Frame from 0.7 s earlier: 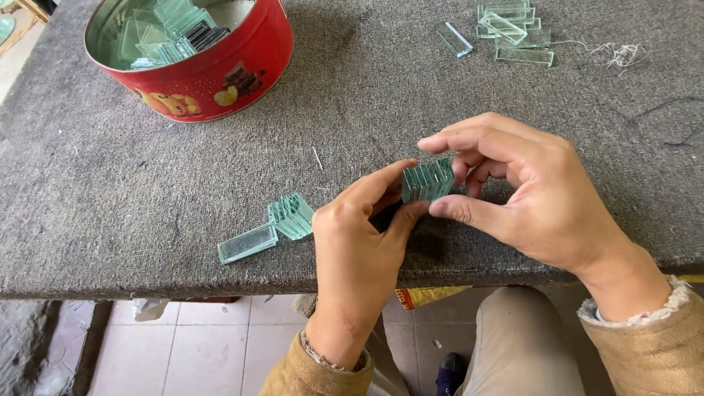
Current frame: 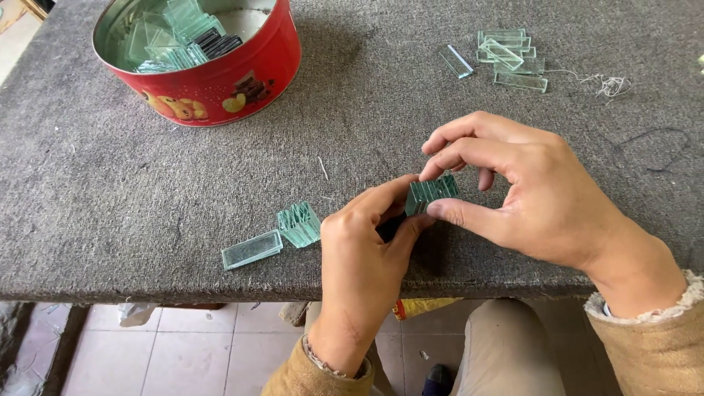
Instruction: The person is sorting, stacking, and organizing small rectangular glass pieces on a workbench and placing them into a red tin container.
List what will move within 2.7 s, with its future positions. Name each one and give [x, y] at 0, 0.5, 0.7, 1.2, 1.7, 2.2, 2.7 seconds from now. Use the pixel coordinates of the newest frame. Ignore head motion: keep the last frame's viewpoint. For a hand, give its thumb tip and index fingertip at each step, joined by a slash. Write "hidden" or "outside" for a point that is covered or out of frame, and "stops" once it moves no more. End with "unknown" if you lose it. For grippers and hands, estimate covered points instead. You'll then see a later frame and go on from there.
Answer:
stack of green glass pieces: [429, 195] [429, 194] [429, 194] [430, 194] [416, 200] [410, 200] [410, 200]
small bundle of glass pieces: hidden hidden hidden hidden [445, 185] [651, 168] [635, 207]
right hand: [431, 209]/[426, 184] [431, 203]/[427, 179] [431, 205]/[429, 184] [431, 208]/[429, 185] [458, 187]/[449, 164] [644, 179]/[642, 162] [629, 231]/[625, 192]

